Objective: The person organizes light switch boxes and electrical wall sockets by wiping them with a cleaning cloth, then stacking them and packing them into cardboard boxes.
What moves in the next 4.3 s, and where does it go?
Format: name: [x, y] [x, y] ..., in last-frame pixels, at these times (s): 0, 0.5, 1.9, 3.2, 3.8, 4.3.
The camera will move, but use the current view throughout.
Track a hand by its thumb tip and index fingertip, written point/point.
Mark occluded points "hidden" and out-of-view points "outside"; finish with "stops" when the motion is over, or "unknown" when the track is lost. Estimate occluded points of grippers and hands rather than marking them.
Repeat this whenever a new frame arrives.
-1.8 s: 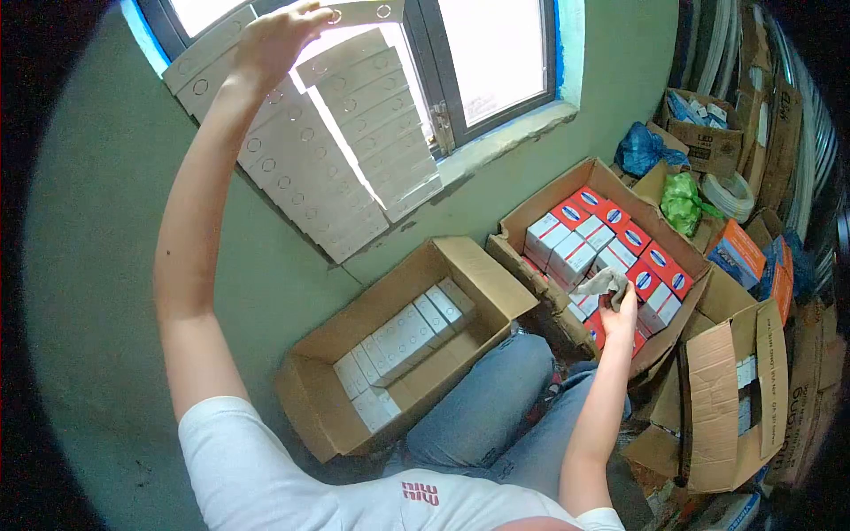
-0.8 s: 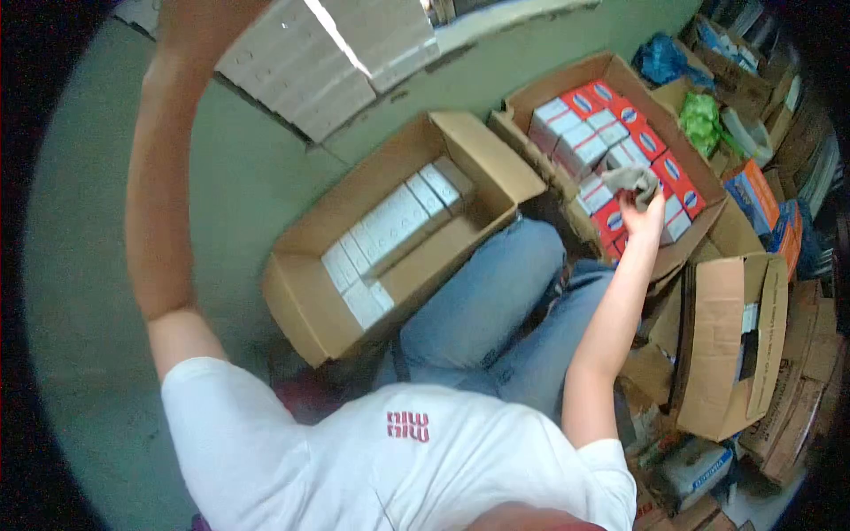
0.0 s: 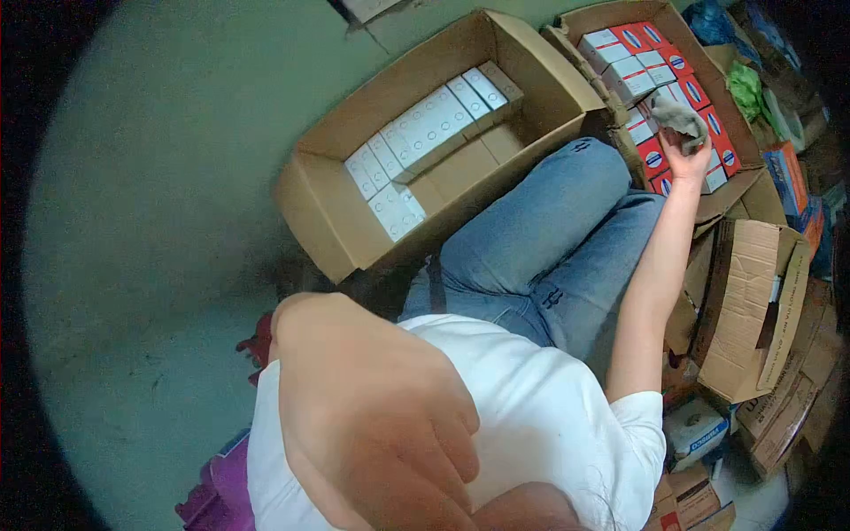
grey cleaning cloth: [679, 122] [674, 116] [697, 107] stops
white plastic socket box: [401, 208] [412, 208] [707, 102] [699, 100] stops
left hand: outside [409, 225]/[409, 217] [680, 79]/[671, 100] [674, 76]/[665, 96] [677, 82]/[667, 98] [679, 85]/[668, 100]
right hand: [703, 129]/[687, 115] [692, 124]/[684, 116] [691, 121]/[697, 102] [687, 129]/[697, 104] [682, 125]/[688, 106] [690, 128]/[699, 105]

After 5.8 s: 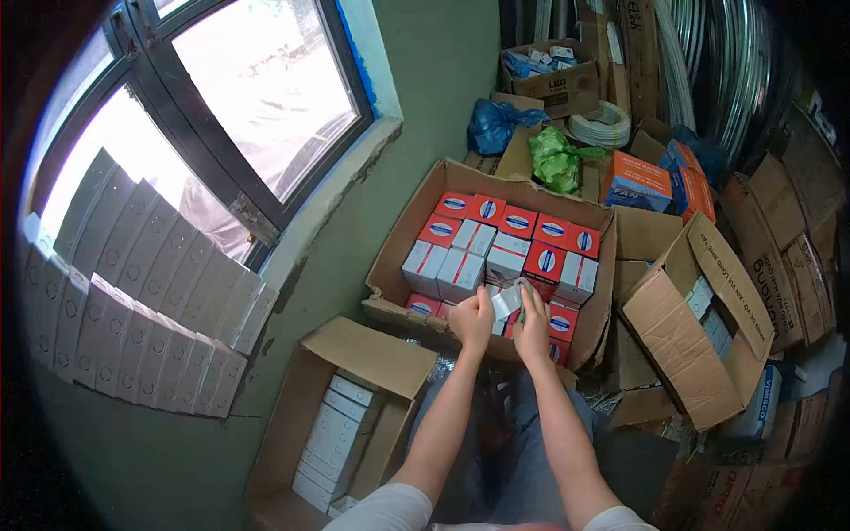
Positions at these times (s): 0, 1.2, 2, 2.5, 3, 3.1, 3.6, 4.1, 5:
grey cleaning cloth: [519, 291] [529, 285] [520, 293] [548, 309] [553, 307] [546, 297] [498, 303] [525, 293] [542, 285]
white plastic socket box: [503, 303] [504, 302] [487, 301] [512, 307] [526, 312] [523, 308] [515, 298] [500, 305] [499, 301]
left hand: [482, 287]/[482, 306] [480, 293]/[485, 308] [453, 289]/[467, 286] [481, 284]/[510, 288] [509, 304]/[510, 311] [503, 295]/[510, 305] [479, 286]/[492, 301] [466, 291]/[478, 307] [455, 289]/[463, 300]
right hand: [522, 320]/[523, 285] [528, 315]/[526, 277] [490, 324]/[520, 283] [516, 322]/[537, 288] [533, 327]/[545, 291] [532, 322]/[543, 288] [492, 331]/[485, 313] [514, 321]/[514, 293] [531, 304]/[532, 278]

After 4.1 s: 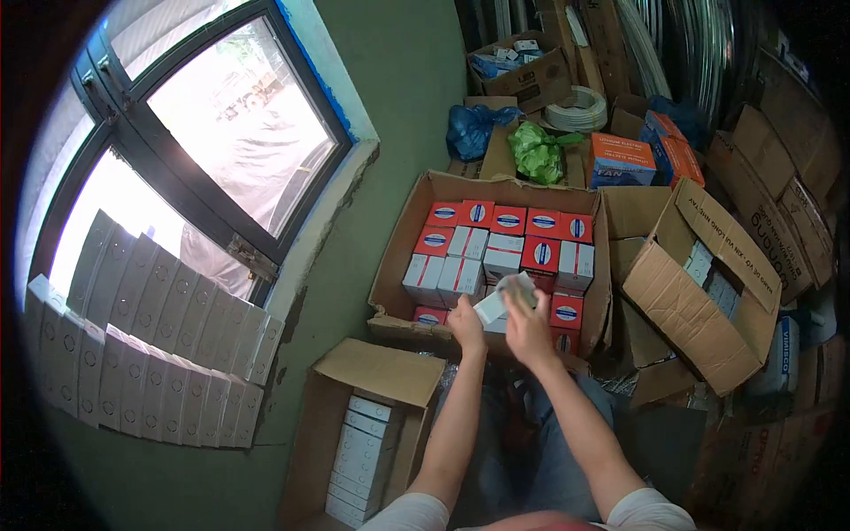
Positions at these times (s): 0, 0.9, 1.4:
grey cleaning cloth: [518, 288] [534, 277] [560, 287]
white plastic socket box: [498, 304] [496, 300] [533, 297]
left hand: [462, 295]/[477, 309] [451, 295]/[461, 305] [519, 307]/[521, 307]
right hand: [512, 317]/[507, 289] [526, 298]/[522, 272] [547, 279]/[555, 275]

